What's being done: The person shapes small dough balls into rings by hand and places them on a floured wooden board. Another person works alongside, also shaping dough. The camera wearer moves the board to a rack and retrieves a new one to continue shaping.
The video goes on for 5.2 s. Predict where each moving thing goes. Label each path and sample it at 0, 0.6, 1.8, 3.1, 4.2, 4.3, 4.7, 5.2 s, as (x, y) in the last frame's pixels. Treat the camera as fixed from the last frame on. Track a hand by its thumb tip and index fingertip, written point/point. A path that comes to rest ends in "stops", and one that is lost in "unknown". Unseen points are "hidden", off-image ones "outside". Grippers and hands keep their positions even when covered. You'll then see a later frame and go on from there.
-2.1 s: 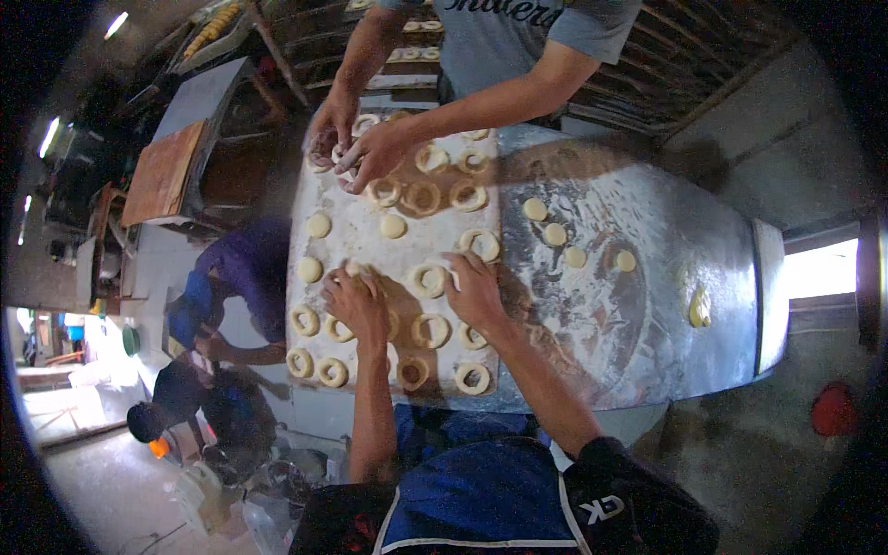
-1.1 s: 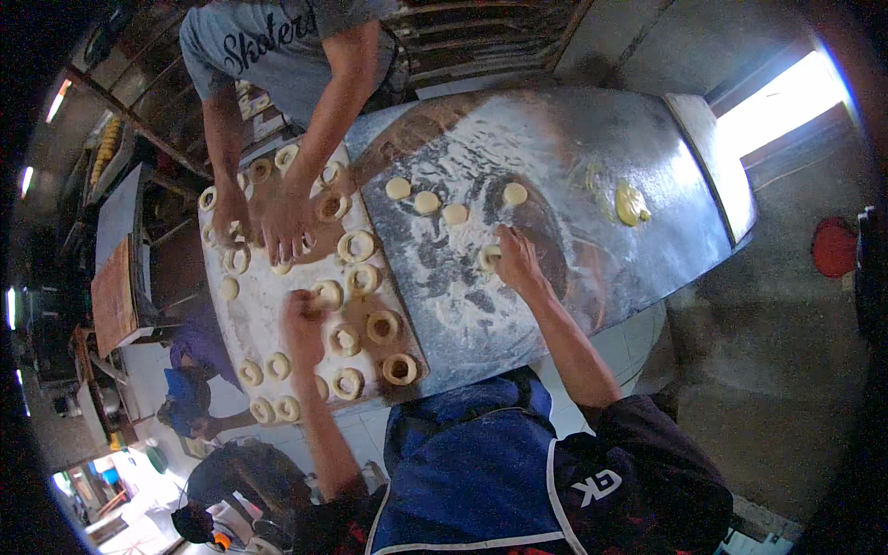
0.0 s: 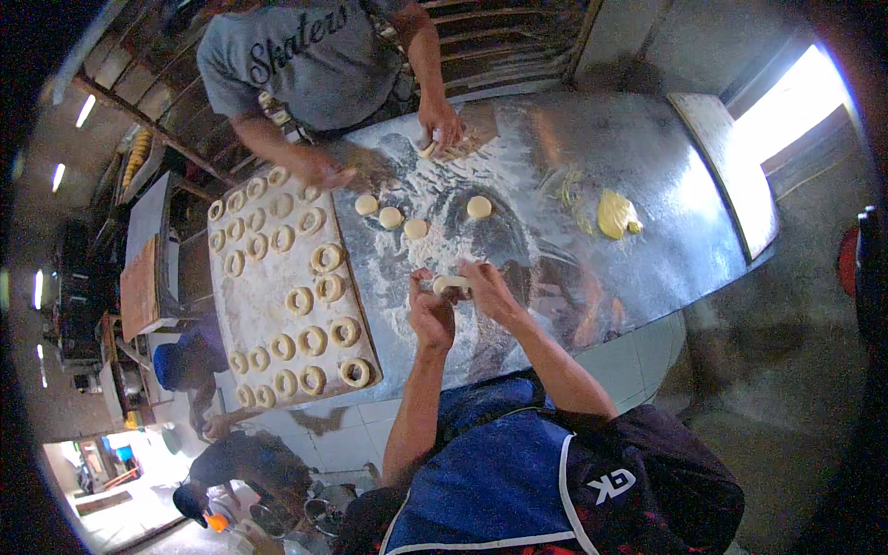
dough piece: (450, 284) (381, 301) (278, 312) stops
dough piece: hidden hidden (420, 315) (443, 311) (321, 326) (308, 333) (283, 328) (261, 324)
left hand: (441, 285)/(430, 274) (356, 291)/(367, 293) (254, 306)/(265, 314) (430, 303)/(429, 290) (305, 317)/(318, 326) (291, 325)/(307, 330) (251, 334)/(269, 339) (249, 321)/(246, 322)
right hand: (462, 273)/(459, 269) (374, 280)/(391, 293) (279, 317)/(281, 292) (456, 315)/(437, 278) (319, 313)/(338, 321) (304, 317)/(323, 325) (258, 330)/(278, 336) (299, 320)/(299, 289)

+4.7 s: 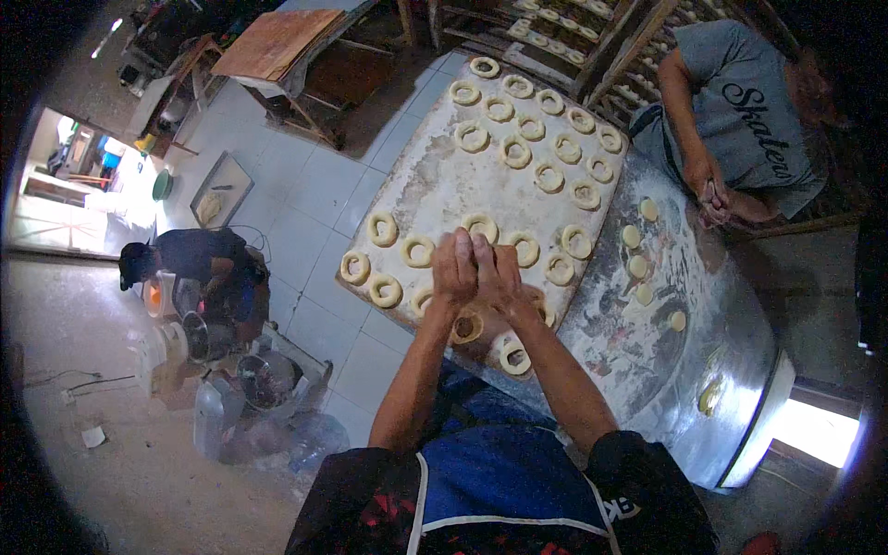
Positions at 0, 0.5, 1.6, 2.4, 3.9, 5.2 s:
dough piece: (479, 253) (434, 212) stops
dough piece: (638, 265) (638, 265) (627, 343) hidden (399, 199) (395, 196)
dough piece: (677, 321) (677, 321) (677, 321) (677, 321) (677, 321) (636, 337)
left hand: (449, 230)/(456, 249) (422, 195)/(414, 191) (627, 334)/(629, 323) (619, 315)/(614, 326) (382, 181)/(378, 182) (642, 345)/(640, 335)
right hand: (479, 244)/(476, 259) (500, 261)/(522, 234) (624, 350)/(636, 323) (634, 323)/(613, 327) (442, 220)/(454, 192) (637, 345)/(659, 332)

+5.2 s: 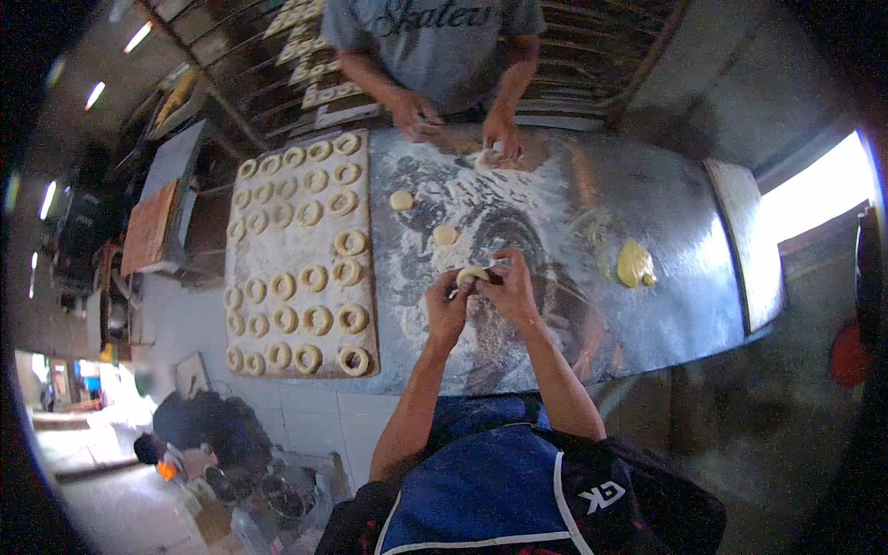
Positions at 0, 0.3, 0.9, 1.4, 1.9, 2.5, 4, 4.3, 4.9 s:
dough piece: (472, 275) (475, 284) (438, 272) (372, 281) (336, 268) (327, 245) (314, 244) stops
dough piece: (401, 201) (401, 201) (401, 201) (401, 201) (401, 201) (410, 202) (468, 285) (404, 283) (309, 281)
left hand: (470, 279)/(469, 271) (468, 283)/(463, 264) (411, 267)/(422, 273) (352, 266)/(360, 271) (315, 248)/(328, 263) (318, 246)/(311, 235) (447, 276)/(442, 270) (402, 269)/(409, 276) (291, 271)/(304, 282)
right hand: (476, 281)/(494, 254) (477, 289)/(477, 260) (451, 247)/(443, 262) (378, 268)/(385, 274) (334, 262)/(344, 249) (411, 202)/(420, 192) (469, 260)/(463, 279) (419, 270)/(423, 270) (307, 266)/(317, 281)

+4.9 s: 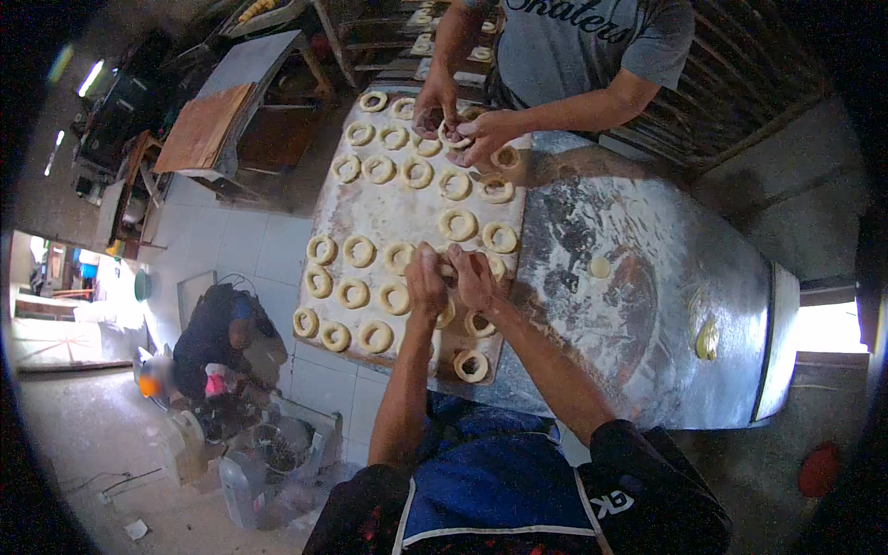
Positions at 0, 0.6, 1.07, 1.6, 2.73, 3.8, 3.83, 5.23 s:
dough piece: (447, 266) (417, 216) stops
dough piece: (599, 268) (599, 268) (585, 280) (593, 324) (444, 280) (345, 245) (339, 243) (331, 209)
left hand: (426, 248)/(433, 263) (415, 289)/(408, 279) (574, 306)/(569, 291) (582, 316)/(585, 303) (415, 259)/(427, 271) (330, 228)/(338, 241) (322, 224)/(330, 237) (313, 426)/(299, 417)
right hand: (450, 249)/(449, 267) (547, 284)/(563, 263) (586, 286)/(600, 279) (588, 339)/(593, 304) (446, 272)/(447, 274) (338, 230)/(356, 243) (333, 228)/(351, 235) (575, 456)/(578, 460)

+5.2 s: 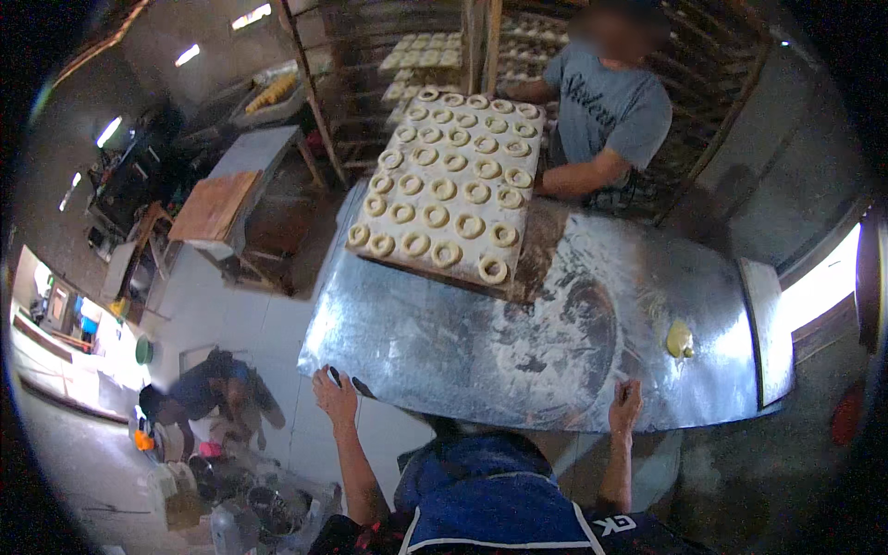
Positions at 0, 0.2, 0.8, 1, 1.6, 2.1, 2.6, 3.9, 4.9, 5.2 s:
left hand: (342, 377)/(327, 369) (315, 414)/(300, 413) (307, 421)/(293, 421) (311, 424)/(297, 423) (311, 426)/(300, 427) stops
right hand: (619, 385)/(623, 389) (598, 445)/(597, 450) (524, 467)/(526, 470) (523, 467)/(525, 470) (516, 470)/(521, 468) (518, 470)/(525, 468) (517, 471)/(520, 471) stops

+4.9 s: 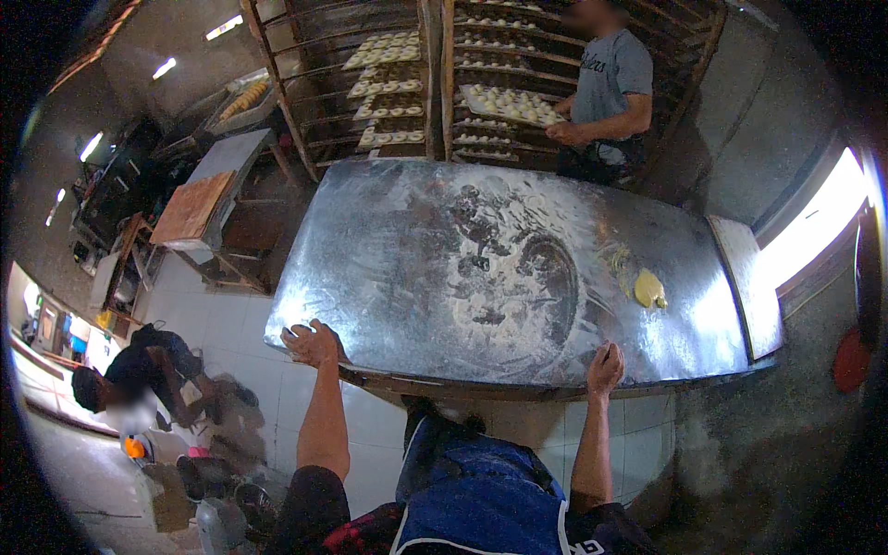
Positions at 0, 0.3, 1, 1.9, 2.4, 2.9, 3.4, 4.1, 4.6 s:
empty wooden board: (746, 284) (746, 284) (746, 284) (746, 284) (746, 284) (746, 284) (750, 275) (777, 266) (796, 222)
left hand: (310, 322)/(295, 329) (310, 323)/(295, 329) (305, 380)/(293, 377) (358, 416)/(354, 410) (373, 425)/(369, 422) (477, 377)/(469, 377) (477, 393)/(469, 397) (699, 291)/(688, 297) (767, 193)/(758, 196)
right hand: (606, 345)/(605, 349) (607, 345)/(606, 351) (578, 379)/(580, 385) (461, 343)/(467, 337) (606, 459)/(607, 460) (734, 349)/(734, 349) (736, 332)/(734, 335) (743, 323)/(745, 320) (773, 337)/(778, 323)

